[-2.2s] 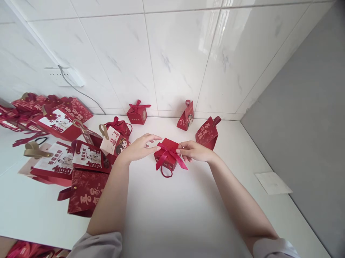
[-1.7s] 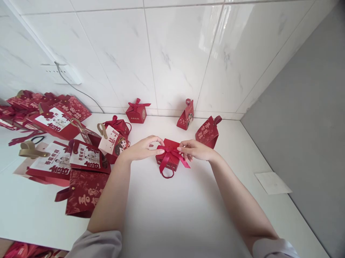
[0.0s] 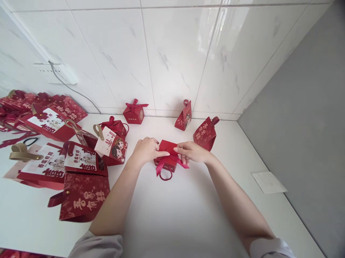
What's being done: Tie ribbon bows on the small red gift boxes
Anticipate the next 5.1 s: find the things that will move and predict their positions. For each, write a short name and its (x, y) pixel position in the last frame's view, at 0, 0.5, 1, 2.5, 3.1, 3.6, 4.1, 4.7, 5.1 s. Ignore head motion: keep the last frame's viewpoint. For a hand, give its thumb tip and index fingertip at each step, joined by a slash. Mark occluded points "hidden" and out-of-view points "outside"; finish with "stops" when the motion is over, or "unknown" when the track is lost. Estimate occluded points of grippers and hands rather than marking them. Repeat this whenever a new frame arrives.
left hand: (170, 153)/(155, 157) (170, 160)/(159, 159) (160, 151)/(155, 151) (164, 158)/(163, 150) (165, 153)/(156, 158) (164, 153)/(156, 158) (164, 153)/(157, 157) (163, 150)/(164, 151) (172, 154)/(171, 153)
right hand: (174, 150)/(180, 156) (173, 152)/(178, 154) (174, 149)/(179, 155) (181, 147)/(182, 149) (178, 150)/(183, 157) (178, 151)/(183, 157) (180, 151)/(184, 158) (184, 142)/(182, 143) (181, 155)/(191, 160)

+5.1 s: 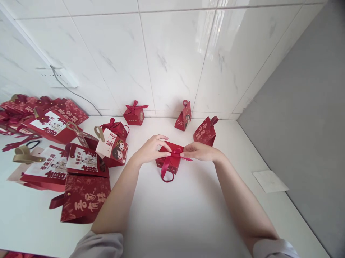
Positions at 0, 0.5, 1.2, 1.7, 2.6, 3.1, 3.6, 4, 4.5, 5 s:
left hand: (172, 154)/(171, 153) (171, 155)/(171, 155) (163, 157)/(160, 154) (163, 152)/(155, 157) (162, 154)/(155, 158) (161, 153)/(155, 161) (168, 162)/(168, 165) (165, 164)/(163, 169) (162, 169)/(163, 172) (165, 157)/(166, 154)
right hand: (181, 155)/(191, 160) (182, 158)/(189, 160) (178, 154)/(180, 156) (179, 153)/(182, 158) (181, 154)/(185, 159) (180, 153)/(186, 158) (179, 147)/(186, 153) (179, 148)/(186, 153) (179, 148)/(185, 153) (179, 155)/(180, 156)

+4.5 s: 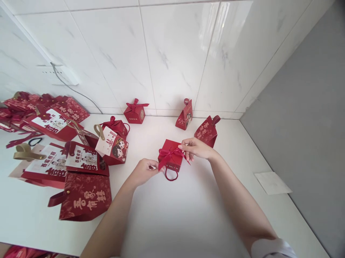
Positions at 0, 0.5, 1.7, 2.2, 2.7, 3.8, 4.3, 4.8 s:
small red gift box with ribbon bow and cord handle: (171, 156) (171, 156) (166, 159) (168, 160) (166, 163) (164, 165) (166, 157) (166, 151)
left hand: (162, 169)/(163, 171) (165, 156)/(165, 153) (165, 148)/(161, 155) (168, 156)/(160, 163) (168, 161)/(153, 166) (158, 180)/(148, 146) unknown
right hand: (179, 147)/(185, 152) (179, 154)/(180, 155) (179, 167)/(175, 172) (184, 143)/(187, 149) (180, 156)/(179, 152) (188, 150)/(183, 150) (179, 156)/(174, 148) (179, 161)/(178, 144)

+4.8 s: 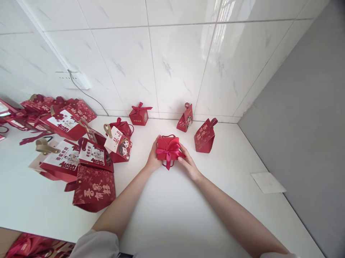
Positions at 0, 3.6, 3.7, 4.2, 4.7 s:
left hand: (171, 152)/(161, 136) (161, 145)/(169, 141) (158, 145)/(168, 140) (160, 139)/(162, 135) (164, 148)/(164, 147)
right hand: (179, 157)/(178, 143) (184, 141)/(177, 136) (184, 142)/(177, 136) (183, 131)/(180, 133) (175, 141)/(178, 148)

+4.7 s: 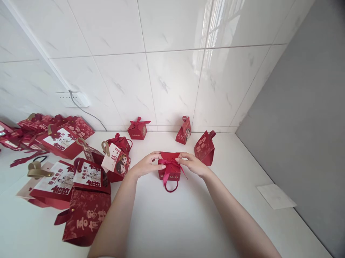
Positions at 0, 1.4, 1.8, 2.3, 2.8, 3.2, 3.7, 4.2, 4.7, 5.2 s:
small red gift box with ribbon bow and cord handle: (170, 166) (170, 175) (171, 177) (172, 177) (168, 174) stops
left hand: (166, 165)/(166, 164) (172, 169)/(157, 173) (174, 175)/(158, 172) (170, 164)/(170, 173) (166, 164)/(166, 162) (170, 171)/(168, 172) (170, 171)/(168, 173) (159, 173)/(160, 165) (162, 174)/(160, 171) (163, 168)/(158, 174)
right hand: (176, 157)/(180, 164) (177, 158)/(179, 170) (176, 155)/(178, 168) (178, 163)/(176, 166) (179, 197)/(184, 203) (179, 170)/(188, 177) (179, 175)/(185, 179) (182, 160)/(180, 162) (176, 168)/(179, 172) (177, 167)/(179, 172)

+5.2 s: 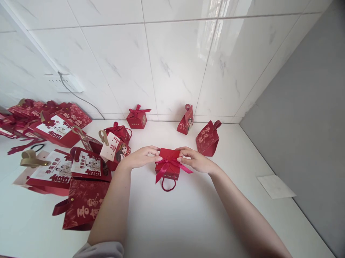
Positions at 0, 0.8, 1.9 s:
right hand: (178, 158)/(180, 162) (181, 164)/(179, 163) (181, 156)/(181, 154)

